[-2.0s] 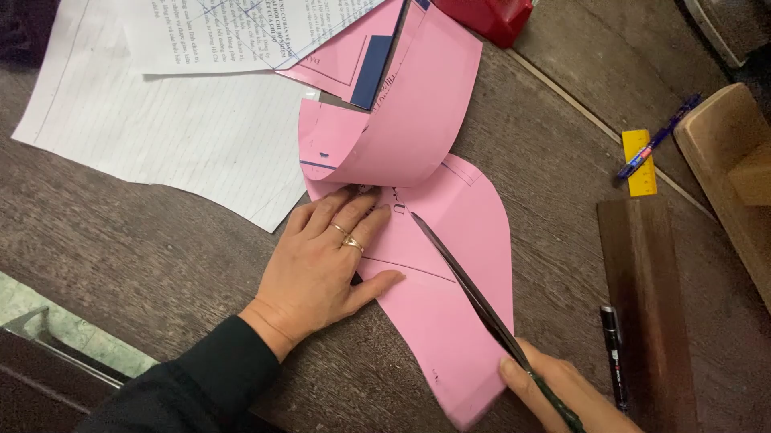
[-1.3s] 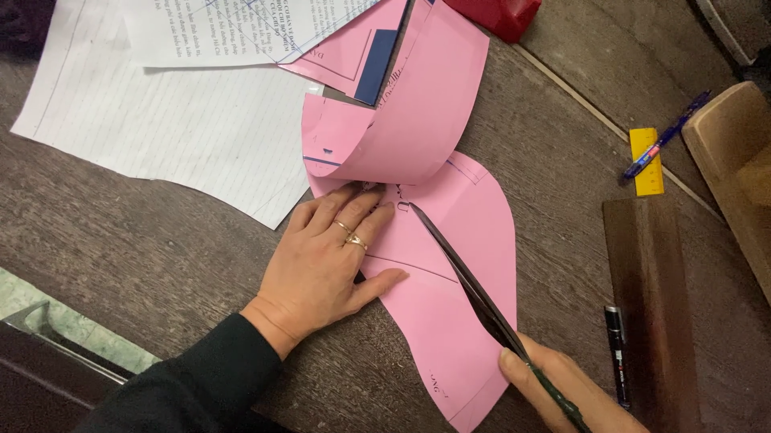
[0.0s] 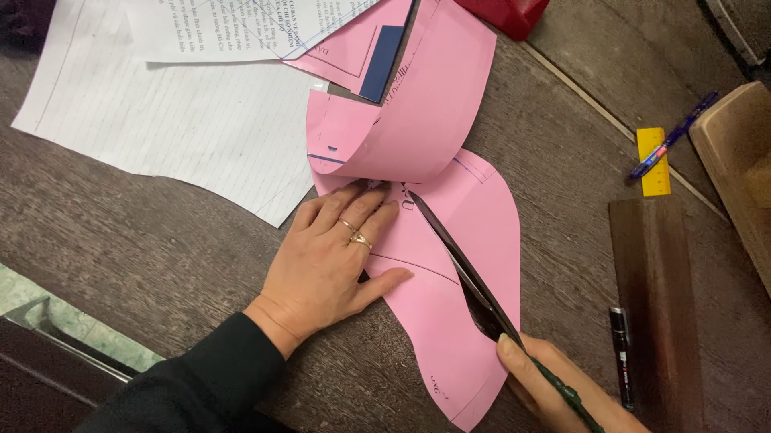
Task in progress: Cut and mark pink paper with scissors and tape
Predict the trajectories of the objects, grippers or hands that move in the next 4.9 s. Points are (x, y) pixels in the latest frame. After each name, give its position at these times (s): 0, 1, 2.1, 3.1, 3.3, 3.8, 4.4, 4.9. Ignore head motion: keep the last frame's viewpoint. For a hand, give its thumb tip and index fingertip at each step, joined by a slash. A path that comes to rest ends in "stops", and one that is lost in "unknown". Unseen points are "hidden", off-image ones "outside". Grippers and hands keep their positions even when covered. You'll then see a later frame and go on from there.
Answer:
large green-handled scissors: (500, 322) (502, 323) (716, 327) outside stops
long pink paper pattern strip: (400, 207) (404, 207) (399, 204) (406, 223) (406, 223) (406, 223) (462, 277) (421, 265)
curved pink paper wedge: (479, 224) (627, 221) stops
yellow ruler: (654, 166) (654, 166) (654, 166) (654, 166) (654, 166) (763, 396) (703, 328) (703, 328)
dark brown wooden ruler: (658, 313) (658, 313) (658, 313) (658, 313) (658, 313) (671, 347) (681, 332) (681, 332)
black pen: (623, 357) (623, 357) (623, 357) (623, 357) (623, 357) (637, 333) (648, 369) (648, 369)
left hand: (411, 270)/(394, 202) (416, 274)/(397, 205) (405, 264)/(401, 222) (562, 175)/(583, 165) (456, 61)/(459, 23) (386, 108)/(360, 90) (414, 342)/(463, 286) (372, 168)/(366, 131)
right hand: (508, 362)/(485, 326) (504, 417)/(489, 341) (679, 346)/(703, 325) (621, 379)/(631, 378) (531, 359)/(528, 349) (619, 313)/(686, 297) (647, 374)/(588, 351) (578, 381)/(557, 372)

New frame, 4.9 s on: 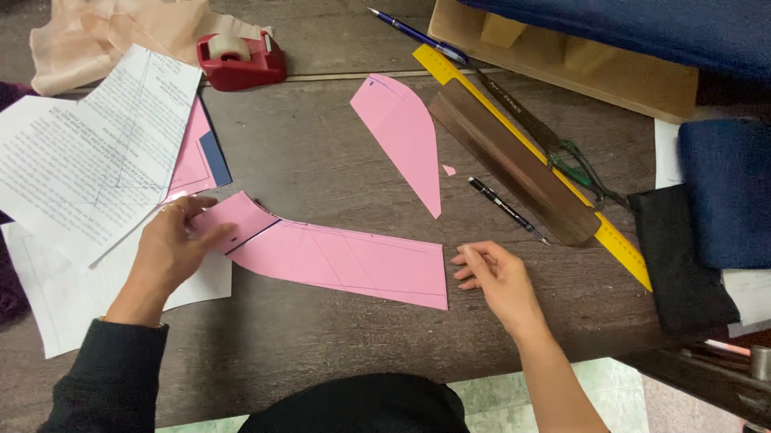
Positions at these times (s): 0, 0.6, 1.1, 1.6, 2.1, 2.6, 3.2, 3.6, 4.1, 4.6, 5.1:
long pink paper pattern strip: (331, 259) (361, 254) (359, 250) (347, 257) (348, 261) (348, 260) (353, 259) (360, 259) (359, 261) (356, 253) (360, 234)
left hand: (234, 229)/(216, 208) (248, 242)/(246, 241) (276, 261)/(282, 232) (329, 293)/(295, 232) (308, 296)/(295, 243) (302, 289)/(300, 249) (316, 283)/(324, 242) (283, 265)/(280, 235) (263, 252)/(259, 235) (241, 244)/(245, 243) (218, 271)/(234, 280)
right hand: (467, 252)/(458, 255) (378, 268)/(367, 240) (320, 300)/(301, 269) (348, 288)/(337, 246) (359, 289)/(349, 256) (362, 286)/(350, 255) (386, 280)/(362, 260) (450, 256)/(452, 243) (456, 252)/(478, 232) (469, 250)/(481, 217) (507, 261)/(496, 250)

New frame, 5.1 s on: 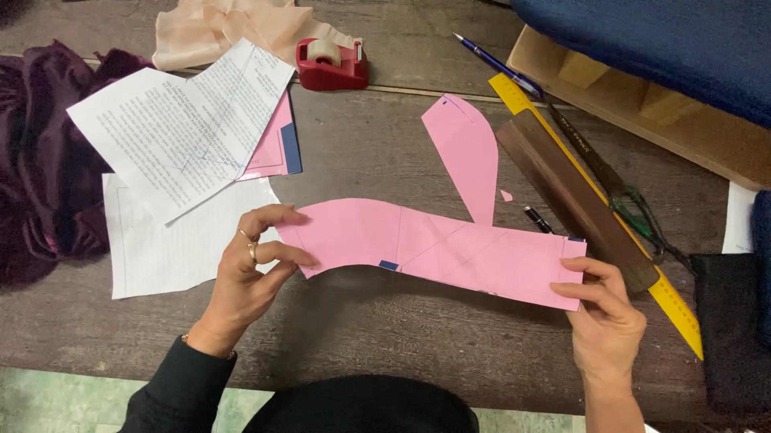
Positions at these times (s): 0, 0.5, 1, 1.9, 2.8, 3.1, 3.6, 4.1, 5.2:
large green-handled scissors: (612, 185) (612, 185) (612, 185) (612, 185) (612, 185) (612, 185) (612, 185) (612, 185) (636, 175)
long pink paper pattern strip: (428, 247) (427, 245) (418, 239) (413, 250) (383, 207) (384, 205) (382, 194) (385, 208) (341, 187)
small blue and pink paper scrap: (388, 265) (386, 265) (381, 251) (366, 268) (421, 229) (425, 236) (428, 248) (423, 257) (345, 230)
left hand: (296, 255)/(313, 266) (295, 258)/(313, 266) (332, 262)/(319, 208) (371, 260)/(367, 214) (379, 231)/(375, 199) (381, 238)/(378, 201) (385, 246)/(381, 207) (381, 252)/(383, 216) (348, 244)/(331, 228)
right hand: (564, 300)/(557, 287) (561, 295)/(552, 285) (549, 281)/(538, 269) (529, 268)/(549, 232) (419, 252)/(415, 235) (424, 247)/(419, 242) (429, 249)/(423, 251) (434, 263)/(431, 254) (670, 234)/(678, 176)

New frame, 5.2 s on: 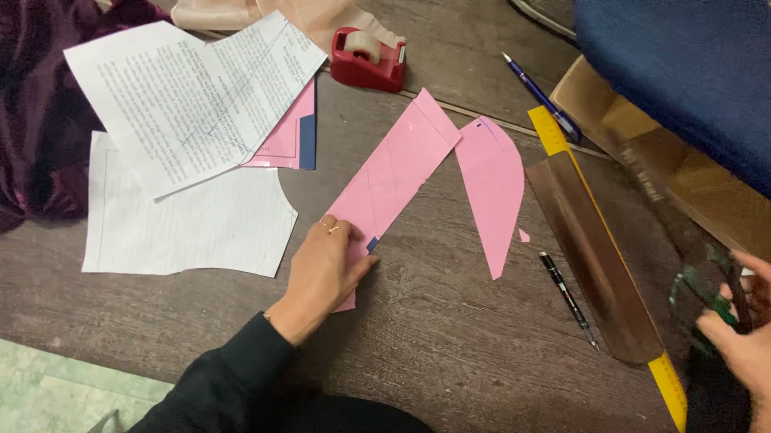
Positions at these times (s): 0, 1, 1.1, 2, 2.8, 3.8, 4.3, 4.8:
large green-handled scissors: (681, 247) (465, 335) (465, 334) (470, 332) (479, 326) (481, 314) (523, 313) (730, 348)
small blue and pink paper scrap: (372, 244) hidden hidden hidden hidden (381, 250) (380, 234) (495, 245)
left hand: (373, 260)/(358, 239) (371, 238)/(362, 249) (372, 238)/(364, 248) (374, 239)/(358, 258) (380, 249)/(363, 265) (372, 259)/(365, 268) (372, 242)/(370, 255) (450, 237)/(446, 234)
right hand: (706, 315)/(728, 259) (484, 335)/(457, 372) (485, 333)/(457, 369) (493, 326)/(461, 367) (493, 321)/(475, 362) (486, 317)/(502, 354) (545, 350)/(517, 329) (698, 366)/(721, 358)

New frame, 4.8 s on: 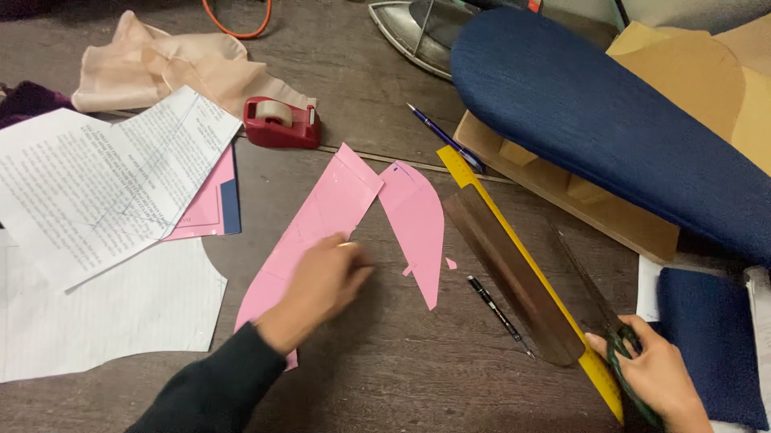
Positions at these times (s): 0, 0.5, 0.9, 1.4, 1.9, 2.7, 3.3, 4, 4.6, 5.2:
large green-handled scissors: (610, 322) (591, 283) (583, 281) stops
long pink paper pattern strip: (301, 241) (299, 256) (302, 253) (287, 289) (281, 309) (259, 286) (245, 288) (248, 286) (252, 282) (241, 285)
small blue and pink paper scrap: (408, 269) (408, 269) (408, 269) (408, 269) (401, 272) (391, 275) (429, 270) (473, 264) stops
left hand: (367, 269)/(364, 267) (291, 366)/(254, 301) (256, 368)/(281, 334) (171, 326)/(193, 302) (154, 338)/(159, 327) (278, 323)/(270, 271) (320, 311)/(313, 259) (322, 308)/(314, 267) (322, 307)/(315, 267) (338, 286)/(331, 242)
right hand: (589, 343)/(607, 332) (585, 315)/(601, 287) (579, 313)/(594, 281) (464, 290)/(465, 272) (403, 280)/(413, 262) (391, 283)/(400, 269) (460, 289)/(461, 281) (387, 289)/(390, 283) (379, 290)/(378, 277) (371, 292)/(369, 286)

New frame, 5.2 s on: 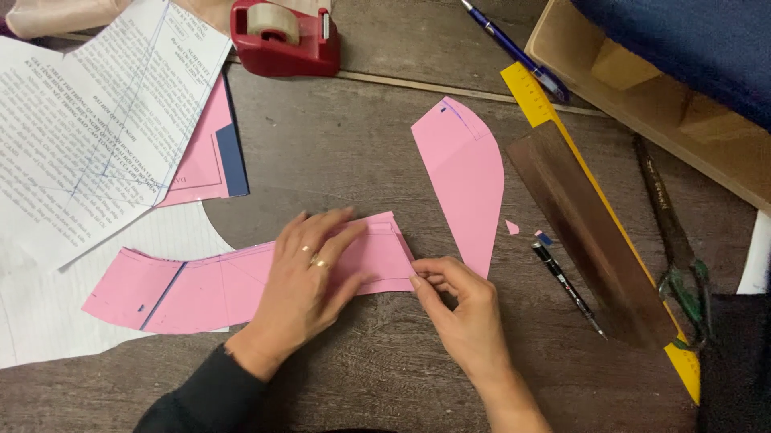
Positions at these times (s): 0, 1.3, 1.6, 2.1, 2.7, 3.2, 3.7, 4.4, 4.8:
large green-handled scissors: (678, 251) (693, 295) (522, 336) (505, 335) (472, 290) (471, 287) (466, 291) (607, 287) (664, 259)
left hand: (373, 276)/(362, 224) (326, 223)/(331, 217) (314, 218)/(318, 208) (312, 218)/(319, 216) (317, 213)/(327, 217) (317, 216)/(326, 218) (318, 219)/(327, 219) (316, 219)/(326, 219) (308, 222)/(318, 222)
right hand: (413, 281)/(411, 273) (648, 330)/(661, 308) (530, 356)/(512, 373) (525, 338)/(489, 363) (477, 300)/(468, 325) (471, 303)/(469, 325) (469, 336)/(474, 320) (586, 312)/(604, 313) (642, 287)/(668, 265)

